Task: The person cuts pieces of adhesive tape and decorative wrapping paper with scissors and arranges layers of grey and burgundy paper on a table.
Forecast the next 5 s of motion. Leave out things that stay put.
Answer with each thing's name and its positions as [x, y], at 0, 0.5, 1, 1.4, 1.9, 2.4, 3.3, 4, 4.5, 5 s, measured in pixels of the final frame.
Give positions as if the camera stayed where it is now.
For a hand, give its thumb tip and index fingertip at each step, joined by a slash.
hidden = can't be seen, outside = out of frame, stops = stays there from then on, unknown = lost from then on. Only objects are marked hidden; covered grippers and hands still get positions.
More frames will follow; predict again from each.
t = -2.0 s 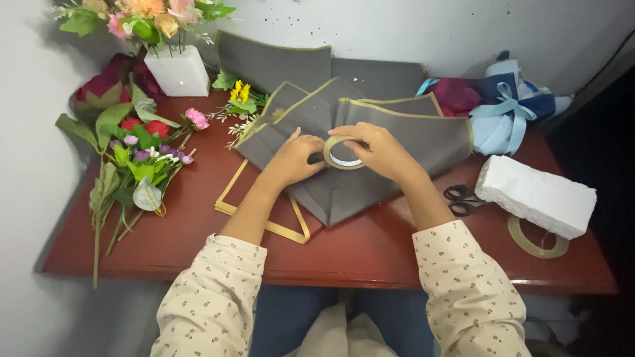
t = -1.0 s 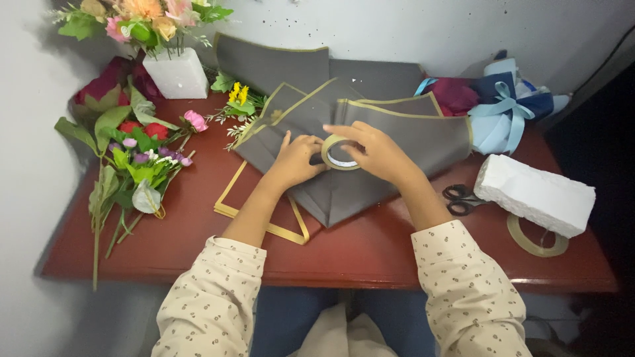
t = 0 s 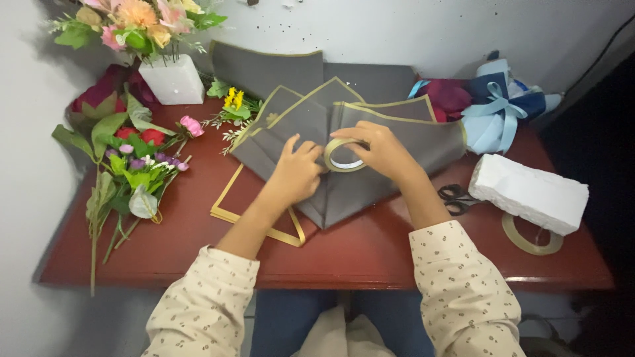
black-handled scissors: [460, 199] [460, 199] [460, 199] [460, 199] [460, 199] [460, 199] [432, 189] [385, 146] [388, 146] [411, 154]
fan of layered grey gold-edged paper: [339, 174] [339, 172] [339, 172] [340, 173] [344, 175] [344, 155] stops
left hand: [317, 177]/[319, 172] [333, 185]/[328, 174] [334, 187]/[331, 172] [330, 187]/[329, 174] [334, 185]/[326, 173] [337, 167]/[334, 159] [336, 161]/[334, 156] [334, 158]/[334, 156] stops
right hand: [348, 143]/[336, 135] [343, 145]/[332, 135] [343, 144]/[333, 133] [348, 145]/[344, 130] [347, 144]/[340, 134] [376, 147]/[386, 130] [427, 194]/[438, 192] [392, 168]/[388, 164] [399, 160]/[402, 147] [409, 182]/[423, 159]

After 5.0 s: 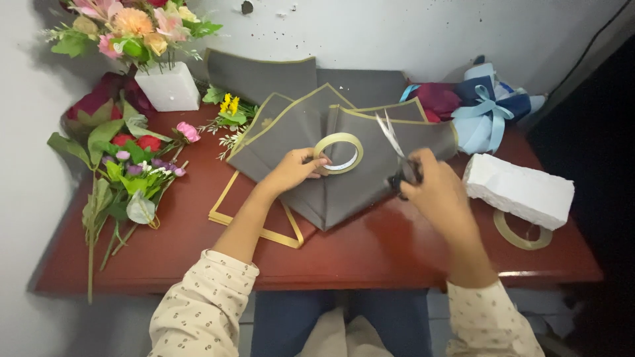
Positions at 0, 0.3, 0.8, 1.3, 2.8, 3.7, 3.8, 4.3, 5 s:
clear adhesive tape roll: [338, 154] [339, 154] [339, 154] [339, 155] [344, 154] [361, 150] [360, 150] [356, 148] [346, 135]
black-handled scissors: [401, 157] [370, 137] [370, 135] [370, 136] [366, 138] [383, 132] [383, 131] [384, 130] [369, 189]
left hand: [327, 160]/[329, 160] [330, 162]/[328, 158] [331, 174]/[326, 143] [325, 171]/[327, 159] [324, 169]/[320, 166] [324, 169]/[320, 167] [324, 169]/[320, 168] [343, 159]/[343, 152] [334, 146]/[336, 142]
right hand: [400, 184]/[413, 162] [351, 151]/[367, 136] [352, 153]/[363, 140] [353, 151]/[363, 141] [359, 152]/[363, 138] [383, 148]/[379, 126] [384, 147]/[380, 127] [369, 144]/[378, 125] [362, 209]/[380, 199]

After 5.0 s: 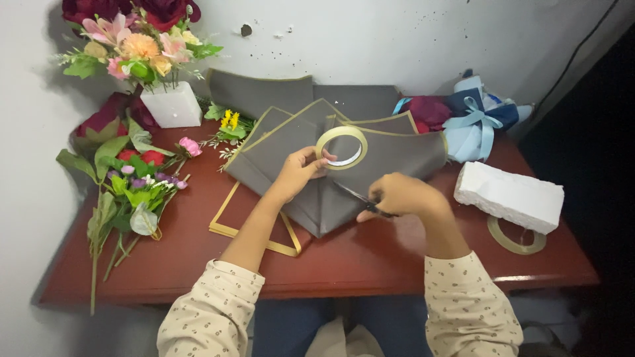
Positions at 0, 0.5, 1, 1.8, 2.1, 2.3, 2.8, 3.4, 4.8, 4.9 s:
clear adhesive tape roll: [341, 148] [343, 150] [343, 150] [344, 151] [344, 150] [343, 149] [340, 140] [330, 132] stops
black-handled scissors: [364, 200] [352, 196] [352, 195] [352, 194] [351, 195] [351, 193] [353, 189] [417, 158] [430, 194] [430, 194]
left hand: [330, 159]/[331, 155] [332, 159]/[333, 155] [332, 159]/[335, 155] [331, 160]/[335, 156] [332, 160]/[334, 155] [331, 159]/[333, 154] [328, 152]/[331, 147] [320, 146]/[324, 142] stops
right hand: [357, 220]/[375, 210] [352, 214]/[362, 208] [356, 211]/[360, 206] [360, 212]/[357, 201] [361, 212]/[358, 201] [361, 206]/[358, 195] [361, 206]/[361, 195] [411, 179]/[428, 173] [340, 185]/[327, 178] [337, 183]/[333, 182]

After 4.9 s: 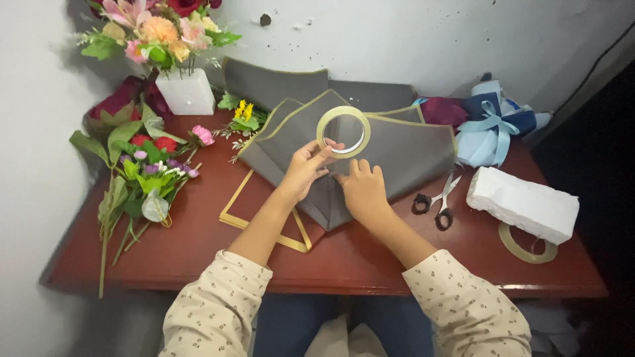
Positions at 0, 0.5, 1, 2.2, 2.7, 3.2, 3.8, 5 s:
clear adhesive tape roll: [343, 132] [345, 136] [344, 134] [466, 122] [487, 148] [482, 148] stops
fan of layered grey gold-edged paper: [338, 165] [338, 165] [338, 165] [353, 164] [353, 167] [350, 164] [348, 154] [328, 93]
left hand: [332, 145]/[336, 139] [335, 147]/[338, 144] [334, 147]/[338, 144] [338, 164]/[329, 162] [329, 164]/[326, 163] [331, 176]/[322, 198] [324, 161]/[322, 172] [324, 179]/[320, 158]
right hand: [347, 182]/[343, 181] [350, 185]/[344, 182] [349, 186]/[350, 185] [467, 130]/[476, 132] [488, 155]/[521, 151] [369, 173]/[374, 184] [344, 214]/[338, 190] [378, 149]/[360, 146]

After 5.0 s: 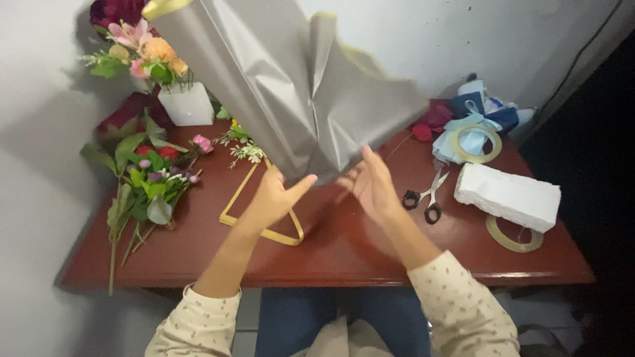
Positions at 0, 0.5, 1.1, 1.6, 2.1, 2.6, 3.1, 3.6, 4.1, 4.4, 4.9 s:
fan of layered grey gold-edged paper: [313, 99] [211, 92] [98, 137] [87, 145] [100, 171] [123, 179] stops
folded grey gold-edged paper: [310, 96] [310, 96] [310, 96] [310, 96] [310, 96] [310, 96] [316, 108] [311, 106] [311, 107] [301, 105] [309, 107]
left hand: [313, 182]/[309, 161] [208, 167]/[188, 152] [103, 217]/[84, 203] [93, 230]/[25, 229] [122, 214]/[100, 207] [221, 186]/[213, 174] [292, 176]/[287, 174] [312, 147]/[301, 137] [316, 115]/[290, 116] [301, 128]/[289, 126] [318, 153]/[304, 146]
right hand: [365, 151]/[347, 149] [296, 120]/[302, 118] [180, 130]/[201, 126] [200, 148]/[228, 135] [259, 143]/[263, 138] [317, 135]/[320, 130] [315, 145]/[321, 137] [319, 147]/[324, 144] [325, 149]/[324, 149] [329, 153]/[329, 144] [334, 138]/[331, 133]

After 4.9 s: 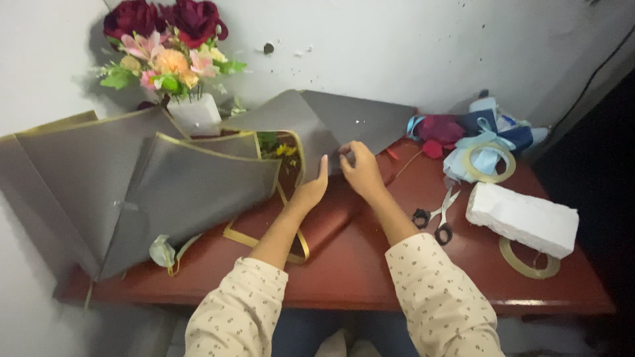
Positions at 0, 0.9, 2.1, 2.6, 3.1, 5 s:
folded grey gold-edged paper: [319, 126] [326, 140] [314, 140] [296, 139] [285, 142] [301, 146]
burgundy gold-edged paper: [329, 206] [329, 206] [329, 206] [329, 206] [337, 199] [406, 88]
left hand: [327, 172]/[312, 163] [306, 201]/[286, 165] [256, 136]/[261, 134] [225, 130]/[239, 127] [212, 138]/[218, 142] [251, 155]/[232, 137]
right hand: [344, 158]/[341, 152] [297, 193]/[293, 171] [284, 221]/[290, 172] [287, 215]/[306, 208] [310, 229]/[312, 224] [462, 9]/[462, 6]

